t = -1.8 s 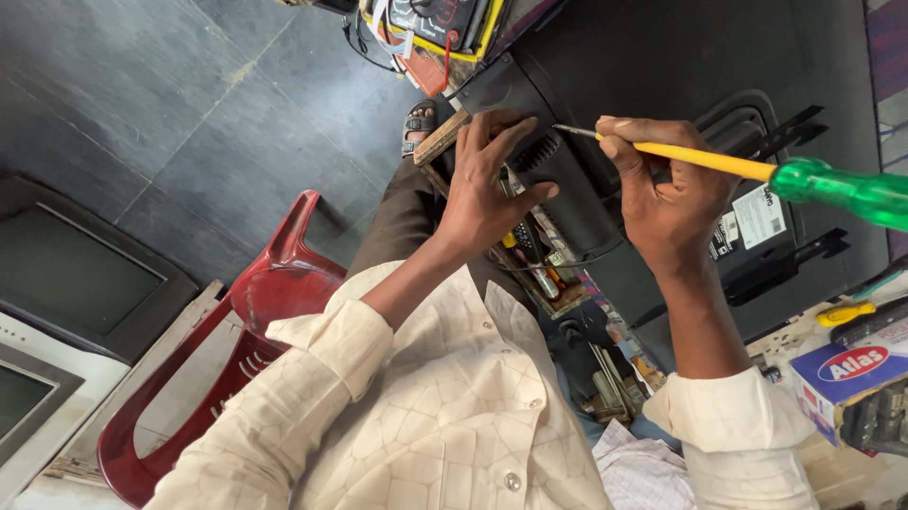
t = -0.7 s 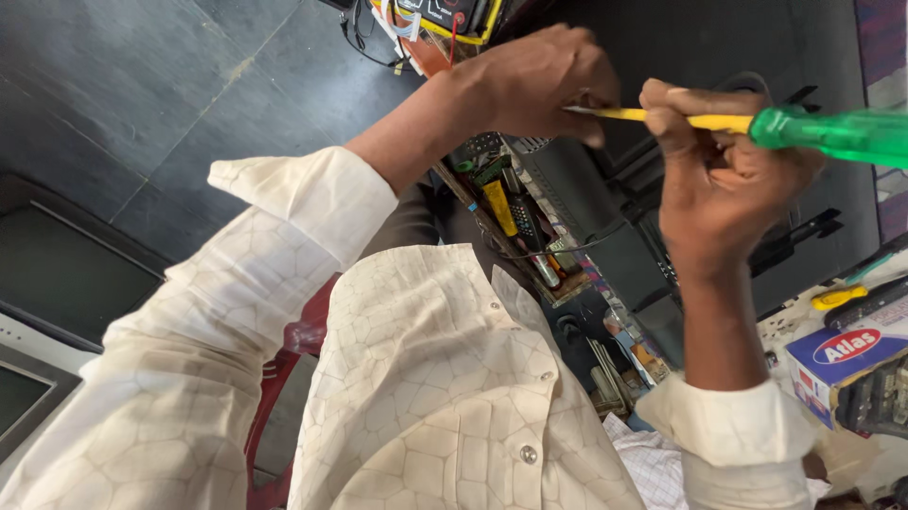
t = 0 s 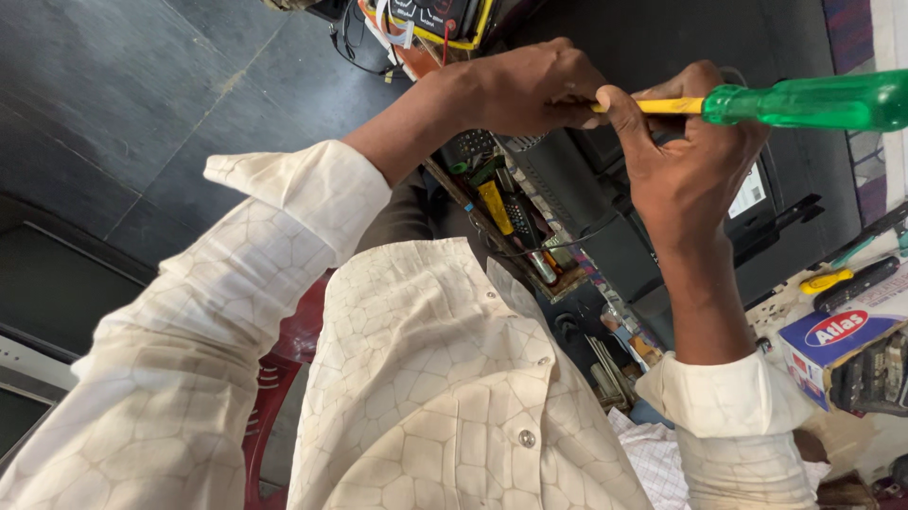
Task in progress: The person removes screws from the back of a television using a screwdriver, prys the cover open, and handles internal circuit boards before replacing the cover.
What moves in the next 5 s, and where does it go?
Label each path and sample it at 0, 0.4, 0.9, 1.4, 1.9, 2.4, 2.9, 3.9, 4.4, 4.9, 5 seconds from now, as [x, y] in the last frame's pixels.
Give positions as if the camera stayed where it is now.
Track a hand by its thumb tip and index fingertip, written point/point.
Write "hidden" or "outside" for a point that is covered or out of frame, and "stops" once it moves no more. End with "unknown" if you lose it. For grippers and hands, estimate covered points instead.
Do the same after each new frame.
long screwdriver with green handle and yellow shaft: [684, 106] [665, 99] [676, 139] [691, 151] [674, 114] [671, 134] [655, 118] [614, 95] [605, 115] [627, 126] [617, 116]
left hand: [597, 125]/[596, 114] [586, 118]/[595, 117] [588, 132]/[595, 134] [593, 139]/[598, 139] [608, 127]/[614, 113] [506, 110]/[511, 95] [549, 211]/[520, 164] [601, 205]/[565, 217] [598, 212]/[569, 226] [595, 215]/[571, 220] [577, 208]/[566, 212]
right hand: [606, 104]/[645, 112] [618, 132]/[682, 33] [705, 147]/[735, 120] [766, 205]/[846, 208] [731, 148]/[798, 179] [727, 147]/[763, 164] [721, 144]/[746, 143] [772, 107]/[757, 136] [733, 93]/[742, 116] [736, 113]/[761, 125] [714, 92]/[724, 129]

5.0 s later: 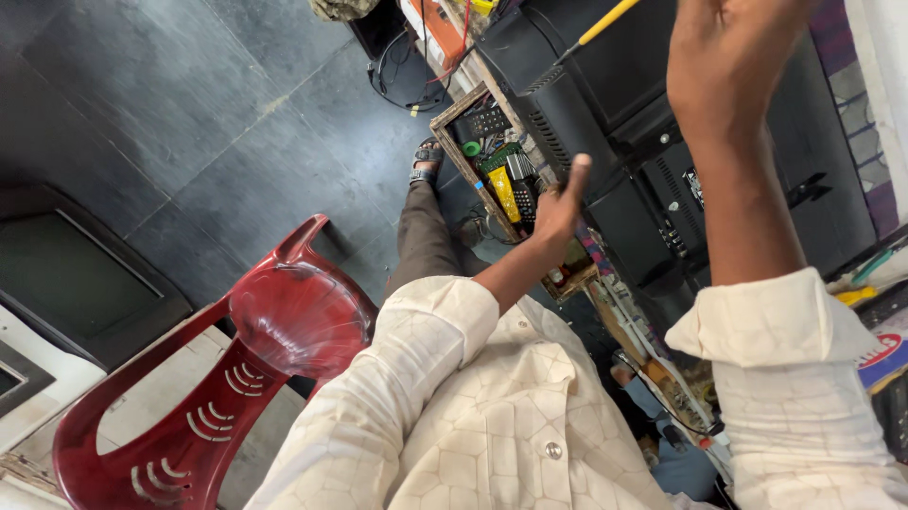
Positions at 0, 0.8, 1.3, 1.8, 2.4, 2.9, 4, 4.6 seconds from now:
long screwdriver with green handle and yellow shaft: [614, 16] [709, 340] [685, 387] [681, 421] outside outside outside [859, 505]
left hand: [580, 165]/[571, 189] [559, 182]/[551, 192] [559, 182]/[525, 182] [541, 222]/[542, 221] [725, 417]/[738, 423] [812, 340]/[832, 343] [813, 334]/[827, 337] [765, 344]/[775, 342]
right hand: outside/[713, 18] [713, 285]/[698, 288] [670, 334]/[689, 332] [692, 369]/[681, 370] [853, 485]/[862, 482] [846, 495]/[845, 497] [833, 466]/[837, 468] [841, 465]/[839, 466]

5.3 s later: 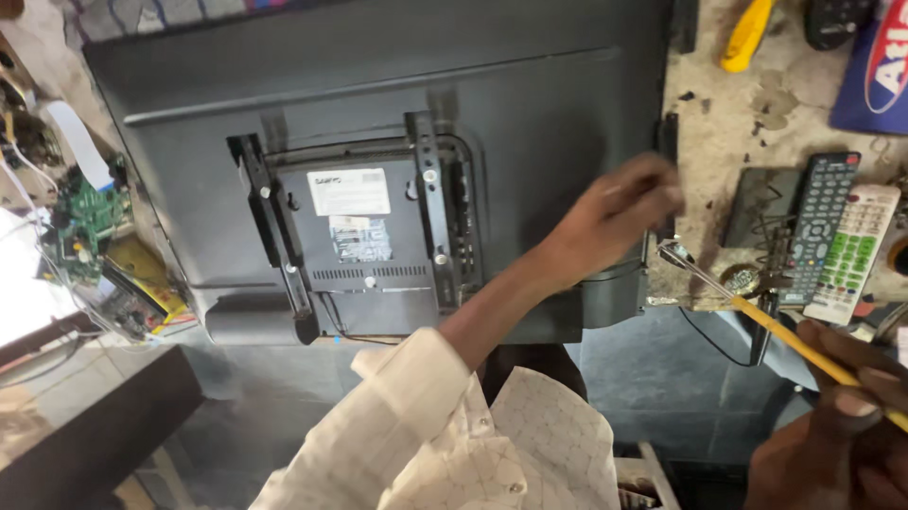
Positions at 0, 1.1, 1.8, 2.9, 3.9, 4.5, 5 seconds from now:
long screwdriver with green handle and yellow shaft: [823, 363] [387, 250] [314, 228] [288, 209] [293, 177] [264, 183] [270, 172]
left hand: [681, 197]/[676, 206] [319, 214]/[332, 223] [299, 190]/[325, 201] [348, 223]/[332, 241] [351, 230]/[337, 236] [344, 230]/[331, 240] [340, 234]/[328, 236]
right hand: [838, 393]/[824, 382] [382, 266]/[400, 254] [306, 226]/[322, 222] [280, 185]/[286, 176] [285, 174]/[278, 146] [259, 172]/[249, 163] [261, 170]/[257, 152]

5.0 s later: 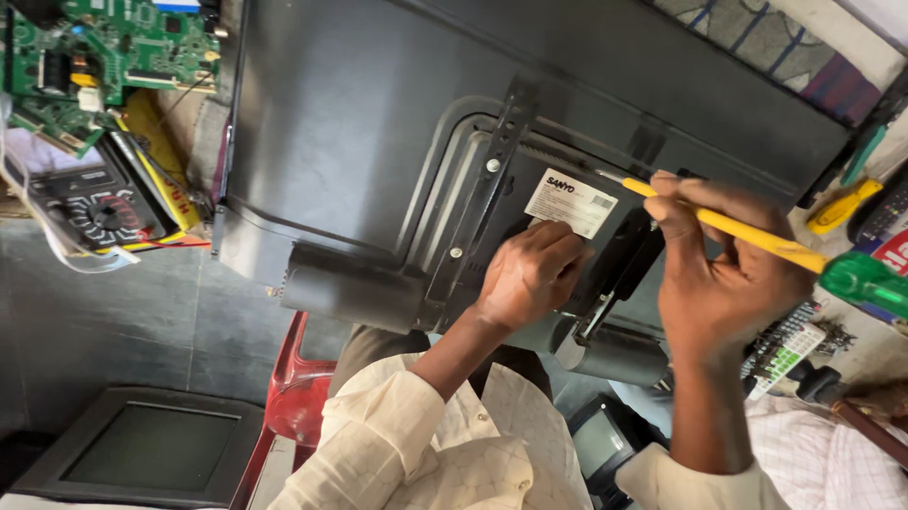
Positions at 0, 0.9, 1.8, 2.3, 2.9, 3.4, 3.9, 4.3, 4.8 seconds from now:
long screwdriver with green handle and yellow shaft: [766, 241] [763, 239] [740, 315] [716, 310] [649, 212] [600, 221] [620, 208] [624, 174] [628, 163]
left hand: [584, 257]/[576, 255] [534, 247]/[554, 237] [436, 176]/[458, 201] [448, 171]/[475, 200] [390, 215]/[448, 231] [390, 161]/[398, 154] [507, 174]/[499, 150] [510, 163]/[510, 137] [503, 155]/[509, 129]
right hand: [667, 200]/[703, 191] [681, 195]/[693, 192] [670, 279]/[703, 273] [635, 267]/[667, 255] [542, 166]/[564, 155] [503, 169]/[513, 159] [473, 182]/[523, 134] [497, 150]/[533, 107] [501, 170]/[557, 153]

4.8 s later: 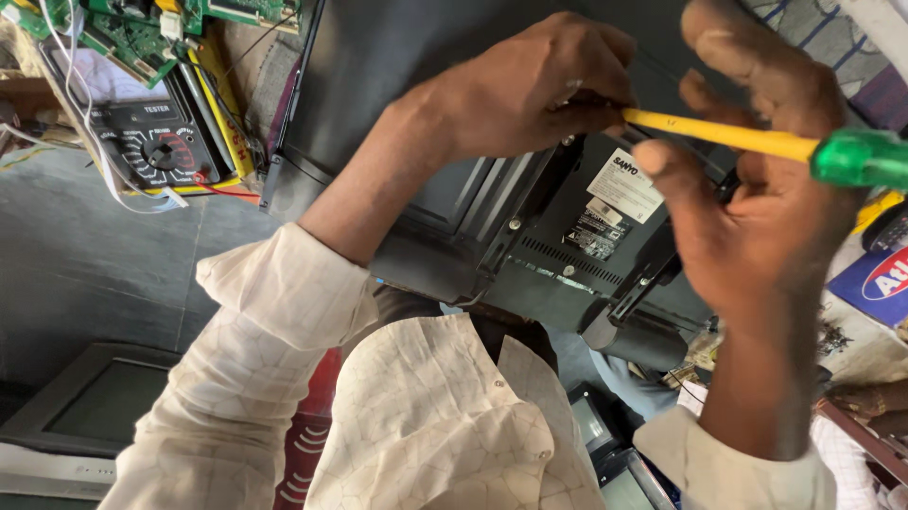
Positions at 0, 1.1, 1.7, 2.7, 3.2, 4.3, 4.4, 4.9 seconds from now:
long screwdriver with green handle and yellow shaft: [766, 142] [842, 198] [799, 413] outside outside [838, 250] [836, 254] [834, 265]
left hand: [613, 128]/[625, 102] [521, 208]/[518, 209] [642, 333]/[649, 344] [694, 296]/[717, 317] [673, 345]/[689, 338] [583, 287]/[580, 286] stops
right hand: [642, 138]/[701, 126] [731, 154]/[745, 153] [813, 429]/[818, 420] outside [907, 300]/outside [874, 274]/[844, 270] [870, 276]/[842, 270] [859, 276]/[836, 263]

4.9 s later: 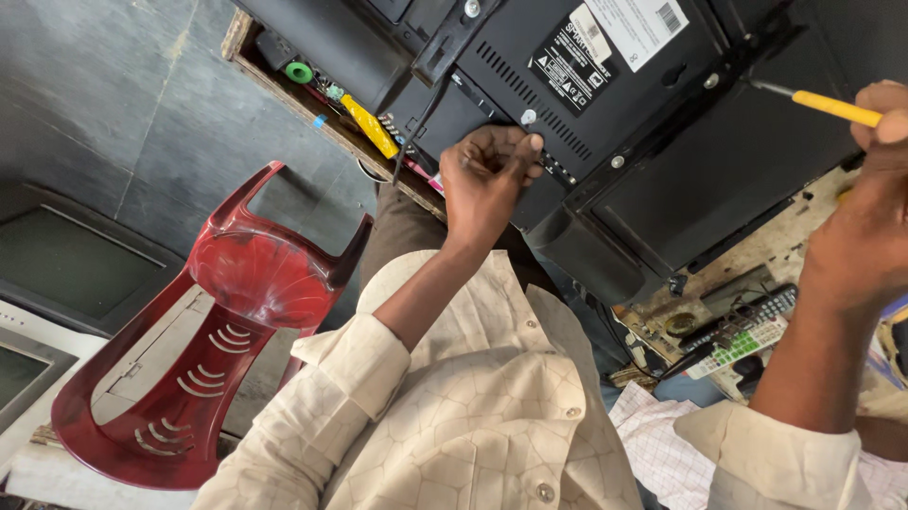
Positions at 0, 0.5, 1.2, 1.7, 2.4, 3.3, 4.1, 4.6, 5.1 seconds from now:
long screwdriver with green handle and yellow shaft: [863, 116] outside outside outside outside outside outside [871, 484] [772, 509]
left hand: [539, 137]/[532, 143] [534, 140]/[527, 144] [539, 141]/[534, 143] [534, 142]/[533, 141] [537, 140]/[531, 140] [533, 197]/[528, 201] [630, 232]/[627, 234] [673, 243]/[667, 258] [652, 293]/[641, 301]
right hand: [895, 125]/[864, 120] outside [868, 89]/outside [853, 111]/outside [883, 67]/outside [896, 105]/outside outside [839, 429]/[822, 427] [765, 463]/[748, 456]

